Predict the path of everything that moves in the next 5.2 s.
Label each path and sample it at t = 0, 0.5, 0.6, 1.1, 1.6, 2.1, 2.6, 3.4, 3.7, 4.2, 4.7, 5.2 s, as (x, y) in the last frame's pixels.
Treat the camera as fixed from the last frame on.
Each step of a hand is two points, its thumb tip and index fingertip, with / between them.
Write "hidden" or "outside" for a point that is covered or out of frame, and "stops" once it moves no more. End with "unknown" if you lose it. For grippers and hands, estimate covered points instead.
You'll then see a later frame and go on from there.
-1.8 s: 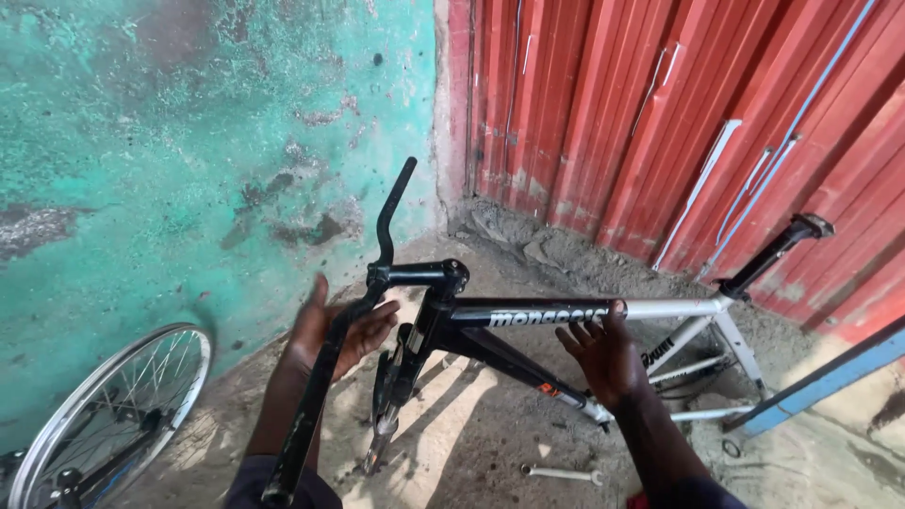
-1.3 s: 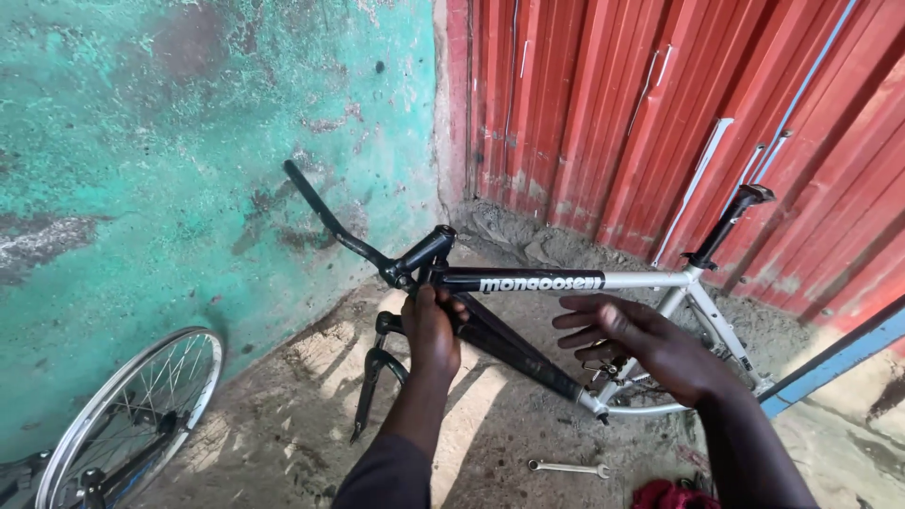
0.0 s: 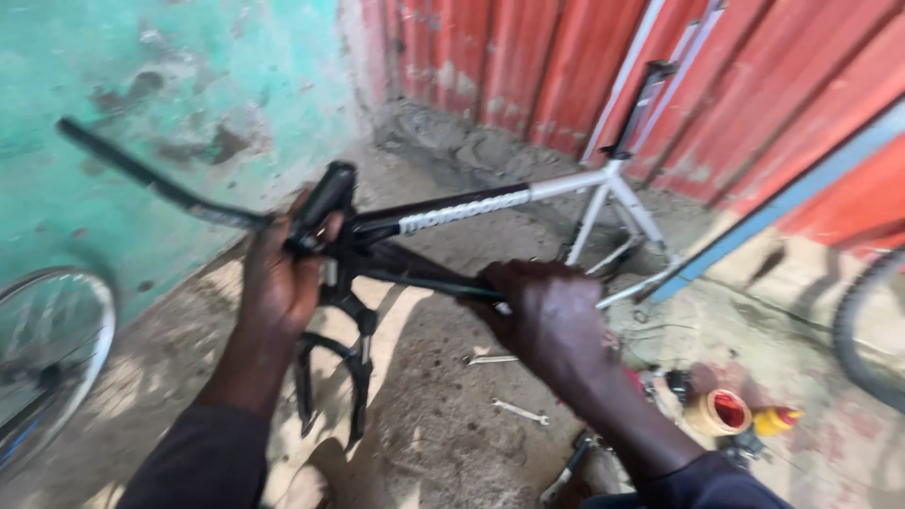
black and silver Mongoose bicycle frame with handlebar and fork: (462, 211) (473, 216) (479, 219) (473, 230) (478, 234) (474, 218) (466, 227) (473, 217) stops
left hand: (286, 214)/(286, 218) (244, 204)/(290, 213) (265, 210)/(278, 230) (276, 214)/(278, 240) (261, 202)/(274, 242) (258, 204)/(287, 216) (316, 328)/(288, 281) (285, 283)/(285, 276) (359, 303)/(365, 299) (427, 336)/(419, 316) (407, 364)/(389, 361) (539, 393)/(543, 373)
right hand: (474, 309)/(488, 295) (486, 361)/(507, 378) (560, 271)/(502, 360) (495, 205)/(476, 222) (485, 218)/(468, 240) (458, 355)/(452, 326) (497, 424)/(487, 366) (681, 291)/(644, 258) (608, 307)/(576, 294) (532, 346)/(515, 329) (562, 343)/(542, 331) (778, 370)/(753, 354)

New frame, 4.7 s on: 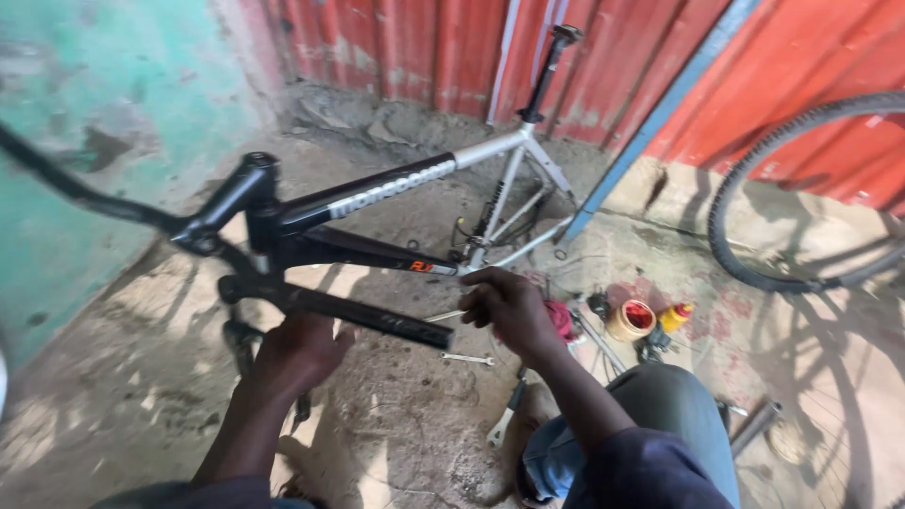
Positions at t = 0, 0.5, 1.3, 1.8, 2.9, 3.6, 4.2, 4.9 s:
black gear shifter with cable: hidden (602, 294) (598, 327) (573, 288) (312, 386) (336, 366) (333, 367) (327, 352)
left hand: (345, 336)/(328, 338) (471, 338)/(474, 320) (489, 403)/(494, 407) (460, 424)/(458, 422) (282, 375)/(281, 365) (326, 357)/(336, 353) (298, 362)/(329, 343) (333, 392)/(325, 345)
right hand: (482, 287)/(462, 281) (661, 280)/(642, 271) (594, 362)/(598, 367) (587, 312)/(587, 318) (355, 450)/(358, 432) (356, 392)/(360, 393) (371, 385)/(361, 375) (358, 409)/(362, 398)

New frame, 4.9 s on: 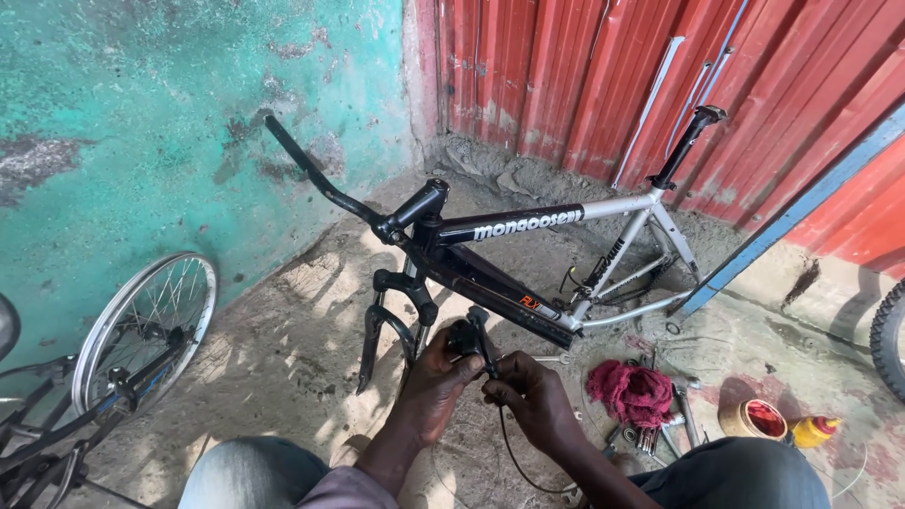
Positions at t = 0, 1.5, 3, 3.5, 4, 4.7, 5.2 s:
black gear shifter with cable: (468, 338) (509, 370) (497, 398) (480, 419) (506, 389) (506, 386) (484, 407)
left hand: (479, 365)/(474, 329) (504, 398)/(487, 363) (442, 381)/(501, 367) (437, 372)/(481, 377) (488, 410)/(495, 354) (459, 376)/(508, 363) (437, 367)/(486, 382)
right hand: (489, 390)/(493, 382) (530, 383)/(530, 378) (483, 419)/(495, 381) (483, 436)/(478, 394) (490, 404)/(498, 376) (494, 407)/(503, 376) (473, 433)/(479, 392)

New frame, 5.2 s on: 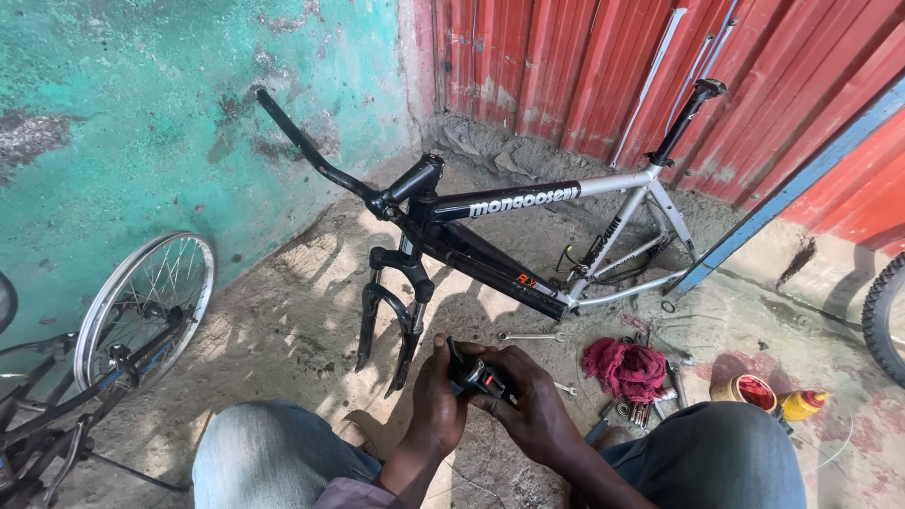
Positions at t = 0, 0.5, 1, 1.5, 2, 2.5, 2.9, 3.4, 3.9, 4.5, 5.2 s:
black gear shifter with cable: (478, 378) (504, 353) (475, 349) (432, 335) (446, 344) (435, 342) (435, 336) (426, 339) (420, 343) (434, 335) (486, 369)
left hand: (432, 340)/(480, 354) (501, 369)/(487, 326) (469, 350)/(468, 333) (425, 333)/(424, 313) (427, 336)/(440, 316) (404, 324)/(429, 317) (397, 326)/(419, 315) (385, 323)/(428, 313) (378, 319)/(422, 314) (402, 326)/(435, 310) (447, 335)/(486, 324)
right hand: (467, 401)/(473, 363) (492, 380)/(495, 354) (492, 392)/(497, 354) (469, 394)/(472, 419) (473, 391)/(466, 408) (467, 389)/(462, 408) (470, 385)/(463, 403) (460, 400)/(460, 415) (457, 405)/(461, 422) (478, 382)/(462, 389) (474, 390)/(472, 362)

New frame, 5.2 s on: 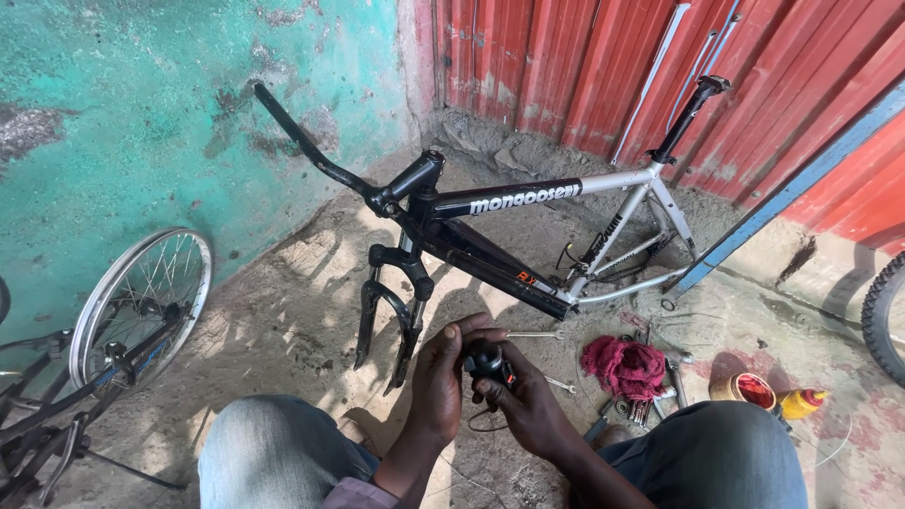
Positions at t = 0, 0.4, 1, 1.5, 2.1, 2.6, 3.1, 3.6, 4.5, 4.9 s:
black gear shifter with cable: (486, 362) (495, 356) (509, 351) (497, 352) (476, 376) (503, 354) (509, 350) (518, 341) (504, 353) (499, 349)
left hand: (448, 328)/(487, 317) (443, 328)/(476, 307) (478, 349)/(499, 320) (459, 341)/(505, 329) (449, 327)/(486, 322) (470, 342)/(487, 312) (482, 344)/(494, 321) (500, 347)/(498, 317) (490, 345)/(474, 309) (475, 341)/(462, 314)
right hand: (475, 384)/(473, 356) (489, 372)/(481, 365) (505, 360)/(487, 372) (488, 374)/(492, 352) (469, 405)/(474, 361) (485, 370)/(496, 366) (493, 363)/(498, 348) (505, 354)/(506, 351) (490, 366)/(491, 359) (490, 366)/(493, 355)

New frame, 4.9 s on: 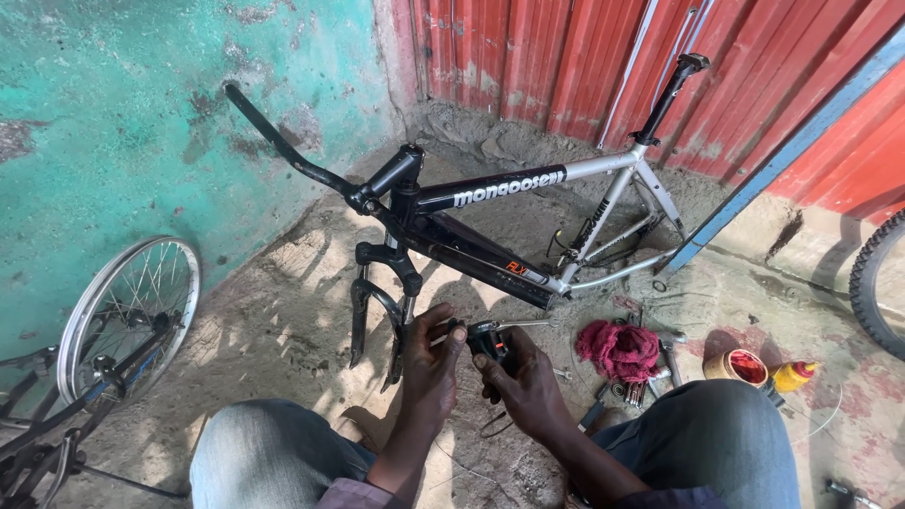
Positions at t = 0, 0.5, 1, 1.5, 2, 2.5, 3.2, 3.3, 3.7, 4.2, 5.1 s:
black gear shifter with cable: (486, 342) (491, 339) (497, 338) (491, 340) (476, 355) (499, 339) (527, 296) (526, 295) (515, 330) (582, 368) (532, 346)
crumpled red rag: (617, 349) (617, 349) (617, 349) (617, 349) (617, 349) (617, 349) (617, 349) (617, 349) (606, 338) outside hidden
left hand: (462, 335)/(449, 309) (470, 337)/(459, 309) (469, 334)/(476, 328) (461, 332)/(468, 332) (443, 327)/(462, 339) (480, 331)/(481, 326) (531, 278)/(537, 285) (530, 282)/(535, 287) (530, 335)/(523, 333) (594, 364)/(589, 371) (541, 344)/(540, 346)
right hand: (478, 361)/(482, 349) (483, 357)/(488, 350) (493, 349)/(490, 362) (486, 355)/(485, 365) (473, 373)/(466, 360) (492, 351)/(492, 366) (674, 281)/(662, 281) (665, 294)/(667, 296) (599, 346)/(615, 329) outside (609, 343)/(609, 338)

